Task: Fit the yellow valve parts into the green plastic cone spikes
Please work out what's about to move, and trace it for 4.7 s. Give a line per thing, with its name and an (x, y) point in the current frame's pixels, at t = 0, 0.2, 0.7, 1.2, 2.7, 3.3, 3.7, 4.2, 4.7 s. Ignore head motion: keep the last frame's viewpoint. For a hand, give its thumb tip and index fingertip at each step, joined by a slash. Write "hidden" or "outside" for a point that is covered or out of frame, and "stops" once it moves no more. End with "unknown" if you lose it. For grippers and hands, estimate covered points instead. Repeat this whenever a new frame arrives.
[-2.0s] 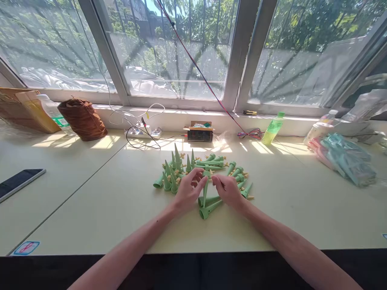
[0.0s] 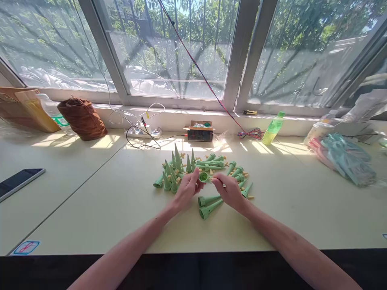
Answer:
green plastic cone spike: (203, 177) (203, 178) (203, 178) (206, 177) (210, 176) (209, 182) (210, 184) (209, 179) (210, 176)
left hand: (199, 168)/(201, 187) (199, 168)/(202, 189) (200, 170)/(204, 187) (204, 173)/(201, 185) (204, 173)/(205, 184) (209, 178)/(204, 189) (211, 183)/(206, 186) (210, 183)/(212, 176) (207, 177)/(207, 175)
right hand: (213, 178)/(213, 186) (212, 179)/(212, 187) (213, 180)/(213, 186) (214, 177)/(216, 185) (218, 173)/(219, 184) (216, 176)/(219, 187) (217, 174)/(221, 188) (218, 174)/(222, 188) (219, 173)/(220, 185)

